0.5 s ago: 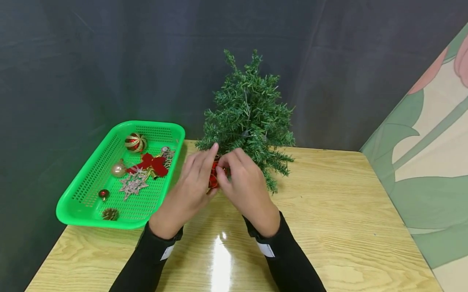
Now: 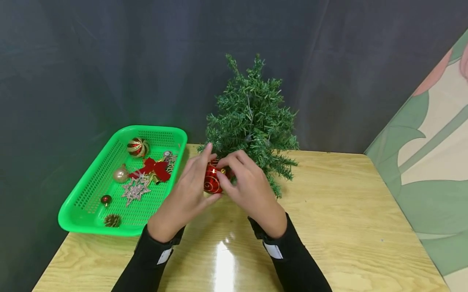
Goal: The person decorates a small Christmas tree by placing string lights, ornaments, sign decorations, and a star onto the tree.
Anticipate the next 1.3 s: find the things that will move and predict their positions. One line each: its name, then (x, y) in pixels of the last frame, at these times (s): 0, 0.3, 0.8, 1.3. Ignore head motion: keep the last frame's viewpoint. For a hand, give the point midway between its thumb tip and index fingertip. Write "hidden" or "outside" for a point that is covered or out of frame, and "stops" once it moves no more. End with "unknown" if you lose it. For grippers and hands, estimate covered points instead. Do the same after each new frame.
large red bauble with gold swirls: (214, 177) (214, 180) (212, 195) hidden

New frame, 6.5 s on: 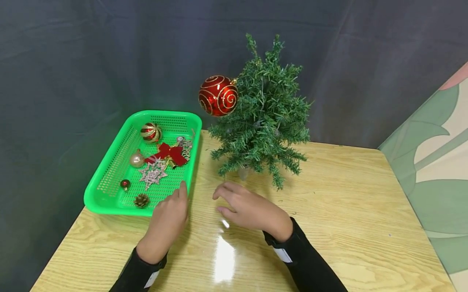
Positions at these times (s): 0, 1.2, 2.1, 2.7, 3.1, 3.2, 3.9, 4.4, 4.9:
green plastic basket: (147, 165) (164, 164) stops
small champagne bauble: (137, 160) (137, 160) (162, 155) (170, 153) (166, 167) (174, 180) (235, 219) (248, 195) (257, 185)
left hand: (190, 192) (170, 171) (170, 151) (183, 148) (183, 167) (191, 179) (247, 210) (254, 181) (257, 168)
right hand: (221, 205) (202, 185) (181, 163) (187, 148) (195, 157) (202, 162) (247, 196) (267, 184) (272, 169)

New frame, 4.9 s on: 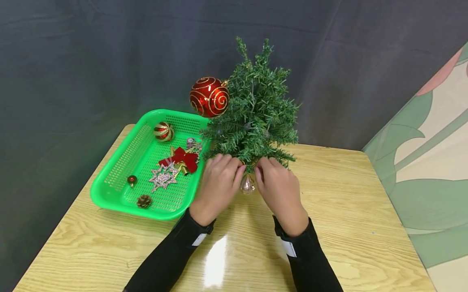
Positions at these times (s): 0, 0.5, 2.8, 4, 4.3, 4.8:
pine cone ornament: (145, 201) (145, 201) hidden (214, 180) (227, 182) (244, 182)
left hand: (249, 169) (244, 171) (163, 197) (222, 178) (235, 180) (253, 180)
right hand: (263, 169) (262, 169) (163, 199) (234, 181) (244, 181) (261, 169)

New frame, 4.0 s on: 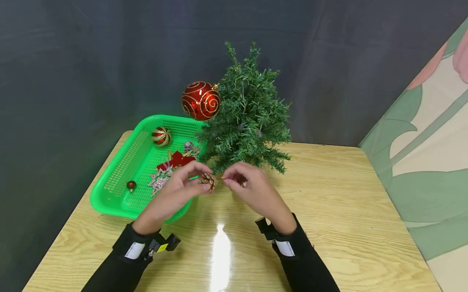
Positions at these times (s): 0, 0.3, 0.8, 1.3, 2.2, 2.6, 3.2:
pine cone ornament: (208, 181) (221, 182) (237, 181) (245, 180) (272, 142) (272, 139) (271, 133)
left hand: (217, 179) (229, 181) (247, 180) (261, 181) (277, 135) (280, 117) (272, 119)
right hand: (228, 182) (238, 180) (254, 168) (260, 168) (287, 127) (289, 111) (281, 111)

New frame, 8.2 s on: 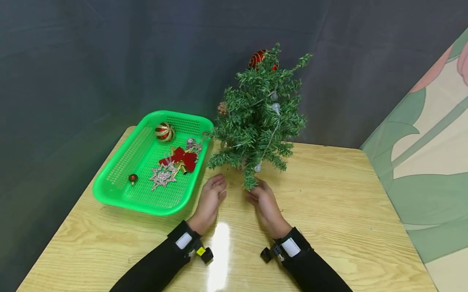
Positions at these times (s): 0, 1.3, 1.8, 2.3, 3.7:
tiny red bauble: (133, 178) hidden hidden (190, 174) (222, 186)
right hand: (256, 184) (200, 219) (202, 209) (207, 171) (226, 167)

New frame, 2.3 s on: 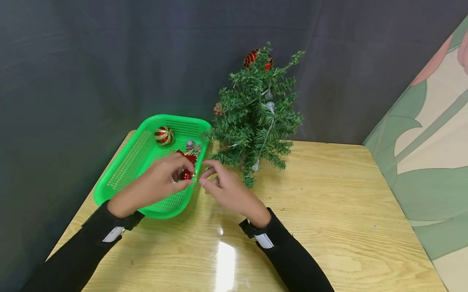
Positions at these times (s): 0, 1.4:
tiny red bauble: (186, 175) (217, 186)
left hand: (198, 181) (226, 180)
right hand: (205, 173) (222, 167)

